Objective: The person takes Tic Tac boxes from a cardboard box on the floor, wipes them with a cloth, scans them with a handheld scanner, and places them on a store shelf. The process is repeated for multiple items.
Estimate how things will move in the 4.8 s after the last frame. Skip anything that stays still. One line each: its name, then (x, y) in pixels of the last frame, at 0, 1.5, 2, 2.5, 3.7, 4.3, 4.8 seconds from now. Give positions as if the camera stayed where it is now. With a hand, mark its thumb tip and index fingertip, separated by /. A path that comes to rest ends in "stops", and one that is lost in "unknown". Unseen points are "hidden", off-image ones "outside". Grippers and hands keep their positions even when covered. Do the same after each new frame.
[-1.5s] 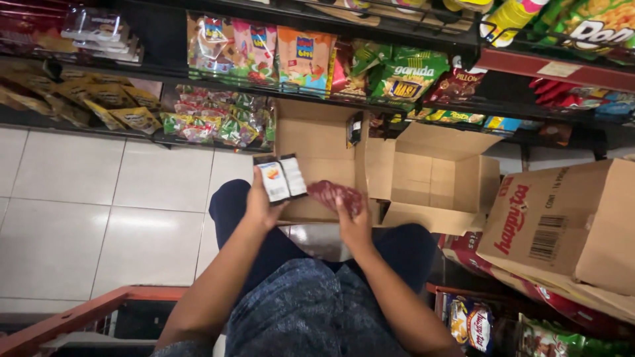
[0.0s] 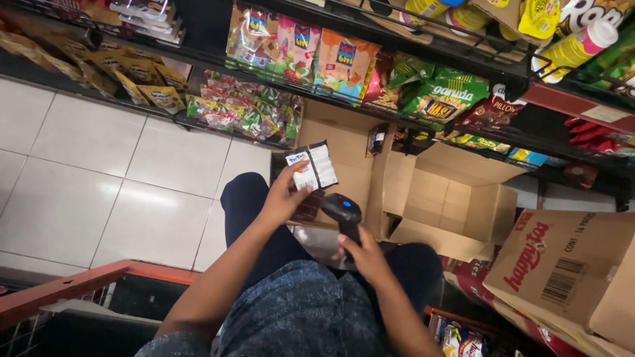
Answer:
black and white Tic Tac snack packet: (313, 168) (331, 200) (326, 200) (305, 177) (447, 183) (543, 45) outside
black handheld barcode scanner: (344, 215) (367, 211) (361, 211) (341, 188) (338, 193) stops
left hand: (310, 191)/(307, 161) (321, 223)/(338, 185) (307, 217)/(333, 183) (303, 194)/(295, 166) (420, 236)/(445, 199) (505, 71)/(497, 42) outside
right hand: (340, 235)/(341, 231) (385, 216)/(369, 198) (381, 212)/(362, 201) (345, 198)/(346, 191) (434, 203)/(444, 188) (537, 203)/(553, 176) (503, 215)/(502, 199)

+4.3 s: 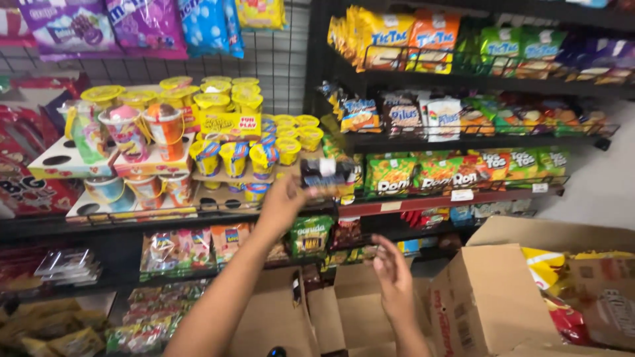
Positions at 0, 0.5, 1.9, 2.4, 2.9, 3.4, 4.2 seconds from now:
black and white Tic Tac snack packet: (326, 176) (337, 117) (347, 116) (352, 117) hidden hidden hidden
left hand: (316, 194)/(307, 182) (328, 127)/(320, 116) (342, 124)/(325, 115) (343, 120)/(323, 117) (316, 291)/(313, 285) outside/(249, 349) outside/(228, 345)
right hand: (376, 259)/(378, 238) (386, 277)/(382, 266) (386, 286)/(381, 279) (385, 286)/(378, 280) (335, 318)/(331, 317) (276, 300)/(281, 284) (278, 274)/(288, 258)

